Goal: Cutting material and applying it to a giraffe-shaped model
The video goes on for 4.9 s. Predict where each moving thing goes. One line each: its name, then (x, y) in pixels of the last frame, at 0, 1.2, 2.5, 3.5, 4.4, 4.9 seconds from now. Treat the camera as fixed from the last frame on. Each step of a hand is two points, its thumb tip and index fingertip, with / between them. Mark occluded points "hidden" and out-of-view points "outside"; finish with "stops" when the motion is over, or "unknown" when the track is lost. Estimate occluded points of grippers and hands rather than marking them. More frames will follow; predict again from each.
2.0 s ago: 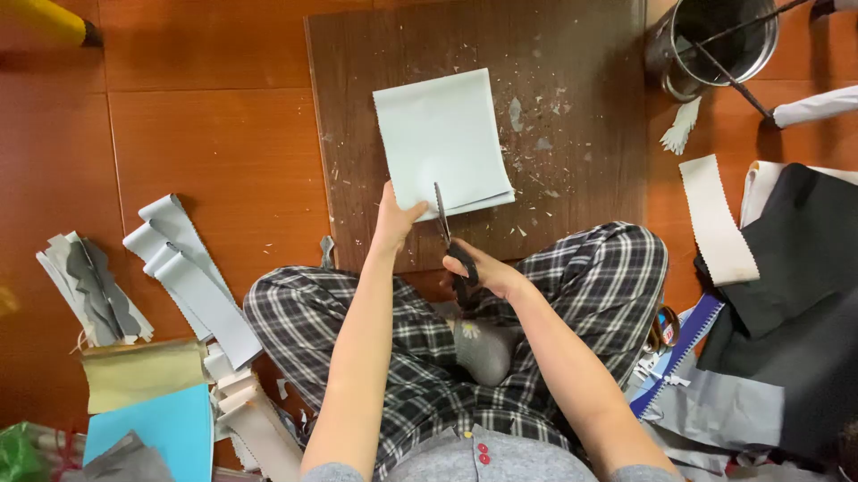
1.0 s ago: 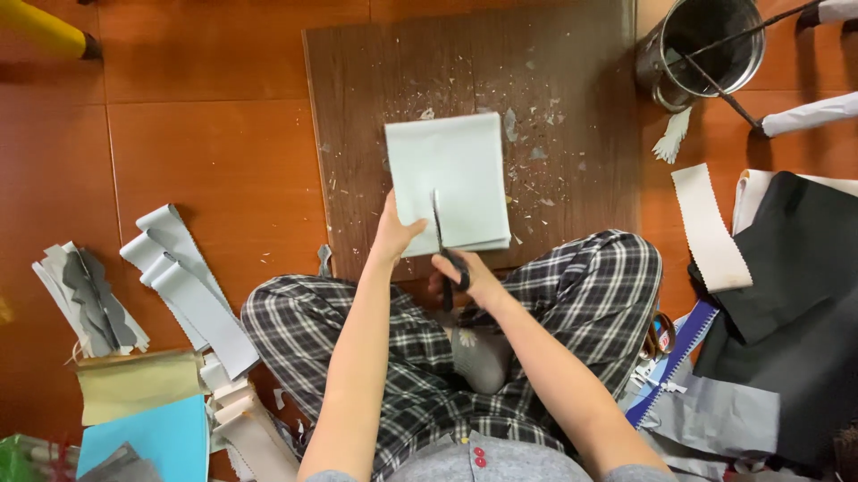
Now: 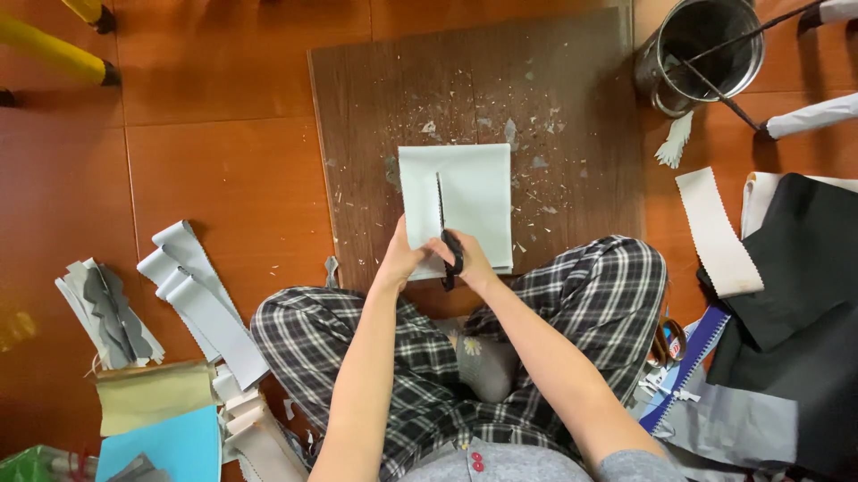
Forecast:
black-handled pinking shears: (446, 238) (478, 226) (491, 245) (475, 187) (466, 296) (443, 285)
folded pale blue paper with purple underside: (457, 209) (496, 228) (472, 225) (440, 212) (397, 177) (413, 185)
pale blue paper strip: hidden (311, 220) (198, 328) stops
left hand: (437, 250)/(414, 208) (324, 243)/(291, 204) (453, 258)/(439, 254) (445, 258)/(427, 234) (417, 230)/(387, 210) (424, 234)/(401, 215)
right hand: (425, 239)/(435, 251) (457, 238)/(467, 194) (474, 261)/(496, 225) (468, 210)/(475, 168) (456, 320)/(461, 275) (416, 297)/(431, 254)

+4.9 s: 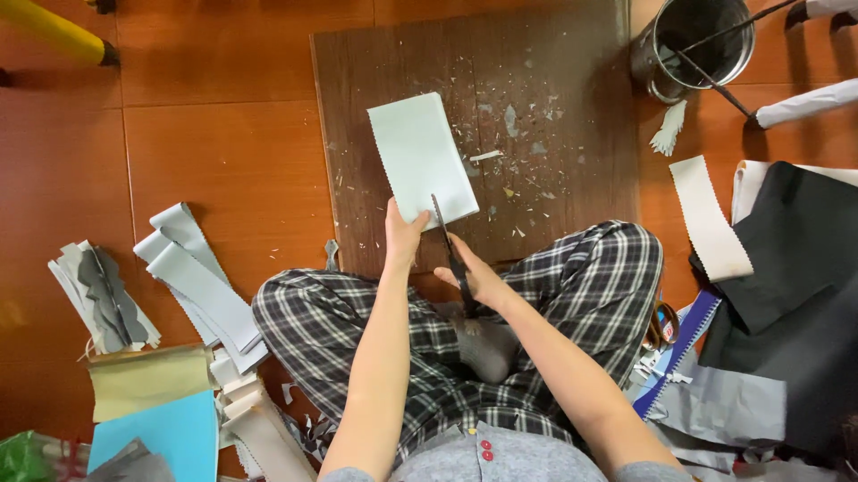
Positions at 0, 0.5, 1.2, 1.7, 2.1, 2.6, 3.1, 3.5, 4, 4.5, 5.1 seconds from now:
black-handled pinking shears: (453, 258) (451, 248) (450, 247) (454, 229) (457, 209) (460, 205) (625, 160) (644, 165) stops
folded pale blue paper with purple underside: (422, 161) (436, 177) (442, 193) (452, 201) (464, 208) (468, 213) (468, 213) (468, 213) (467, 229) (471, 223) (475, 234)
pale blue paper strip: hidden hidden hidden hidden hidden (424, 207) (194, 287) (202, 304) (208, 320) stops
left hand: (431, 213)/(407, 194) (441, 230)/(415, 202) (441, 228)/(410, 192) (445, 244)/(423, 200) (463, 242)/(437, 208) (437, 235)/(408, 200) (225, 312)/(171, 300) (230, 329)/(173, 320) (341, 293)/(341, 278) (450, 269)/(442, 253) (468, 277)/(443, 220)
right hand: (426, 270)/(439, 230) (434, 258)/(447, 229) (427, 250)/(439, 217) (430, 229)/(445, 202) (434, 206)/(451, 183) (441, 213)/(460, 179) (575, 157)/(585, 157) (468, 277)/(459, 247) (471, 274)/(463, 257) (472, 273)/(467, 257) (468, 255)/(463, 249)

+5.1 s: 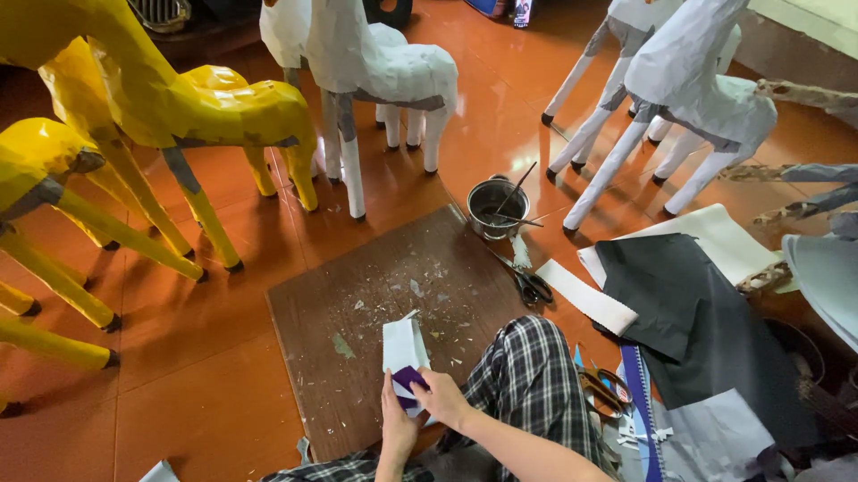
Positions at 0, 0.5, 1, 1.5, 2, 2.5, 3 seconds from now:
folded pale blue paper with purple underside: (404, 361) (411, 358) (409, 354) (410, 354) (403, 354) (340, 434) (519, 437)
left hand: (427, 412)/(386, 371) (413, 409)/(385, 393) (403, 413)/(401, 404) (416, 422)/(404, 411) (406, 415)/(381, 378) (286, 455)/(292, 442) (386, 396)/(379, 393)
right hand: (410, 384)/(406, 384) (423, 379)/(427, 379) (440, 359)/(438, 354) (427, 403)/(426, 401) (411, 393)/(411, 389) (419, 441)/(409, 426) (676, 481)/(689, 480)

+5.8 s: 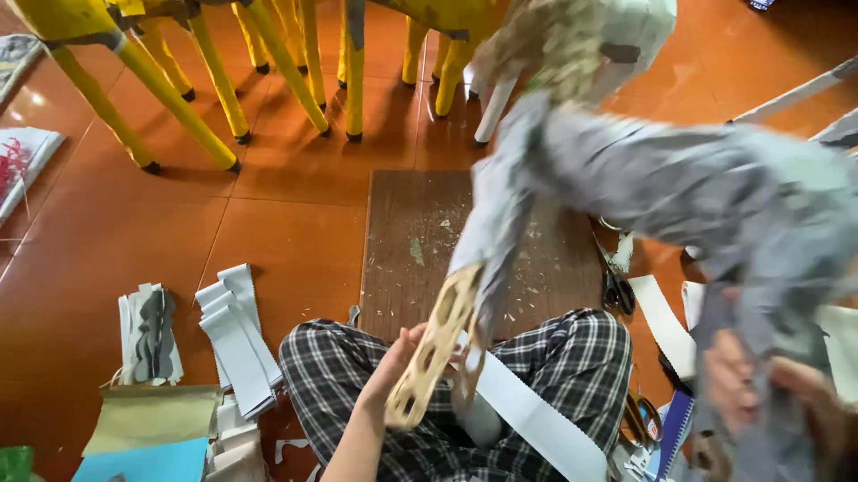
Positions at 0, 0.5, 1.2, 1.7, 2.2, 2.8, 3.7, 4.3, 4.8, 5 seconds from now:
partly papered woven giraffe model: (657, 181) (496, 183) (467, 126) (462, 97) (463, 110) (465, 175) (412, 201) (396, 197) stops
left hand: (405, 327)/(444, 321) (431, 280)/(425, 255) (432, 168)/(420, 160) (424, 124)/(413, 120) (408, 139)/(402, 133) (391, 219)/(391, 210) (307, 261)/(303, 240) (503, 407)/(495, 413) (521, 436)/(503, 444) (507, 423)/(493, 439)
right hand: outside (599, 245)/(579, 270) (535, 169)/(550, 153) (520, 129)/(535, 116) (524, 151)/(538, 134) (545, 234)/(555, 216) (435, 301)/(463, 271) (618, 403)/(570, 374) (698, 360)/(702, 362) (741, 428)/(736, 420)

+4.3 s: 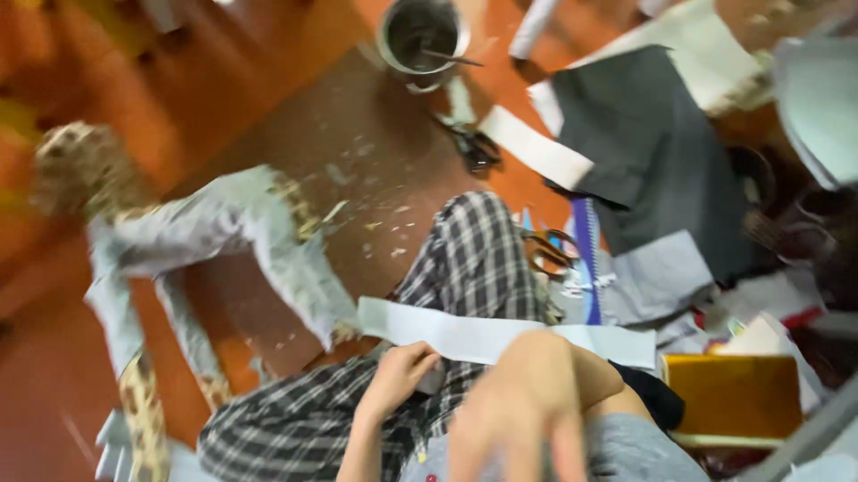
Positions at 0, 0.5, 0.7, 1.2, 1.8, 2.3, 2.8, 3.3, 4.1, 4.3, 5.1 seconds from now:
white zigzag-edged strip: (535, 147) (535, 147) (535, 147) (535, 147) (535, 147) (535, 147) (514, 140) stops
left hand: (438, 358)/(435, 369) (470, 364)/(460, 385) (456, 354)/(452, 381) (447, 343)/(447, 366) (436, 334)/(439, 358) (430, 335)/(436, 358) (429, 330)/(438, 351) stops
right hand: (483, 392)/(425, 386) (571, 186)/(574, 189) (644, 187)/(637, 183) (629, 184)/(630, 195) (664, 164)/(662, 158) (592, 154)/(591, 156) (543, 162)/(550, 168) (608, 175)/(650, 175) (625, 186)/(625, 180) (631, 181)/(630, 177) (628, 156)/(628, 162)

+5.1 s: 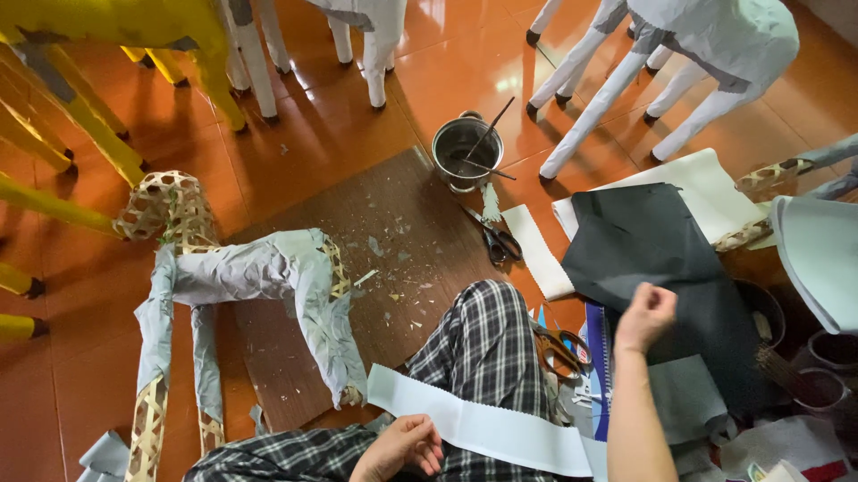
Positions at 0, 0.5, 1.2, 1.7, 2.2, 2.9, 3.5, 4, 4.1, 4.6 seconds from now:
black paper square: (646, 278) (434, 347) (404, 367) (394, 373) (379, 388) (363, 457) (354, 445) (394, 429) (389, 416) (365, 411)
left hand: (437, 418)/(439, 442) (393, 373)/(414, 352) (379, 391)/(381, 370) (366, 401)/(368, 380) (332, 402)/(339, 387) (331, 456)/(344, 446) (337, 454)/(342, 443) (349, 429)/(356, 420) (339, 418)/(343, 402) (330, 400)/(348, 395)
right hand: (648, 284)/(648, 289) (485, 361)/(496, 364) outside (449, 349)/(449, 348) (427, 367)/(448, 377) (449, 261)/(451, 253) (394, 416)/(381, 412) (412, 410)/(415, 387) (401, 404)/(408, 374) (385, 381)/(381, 350)

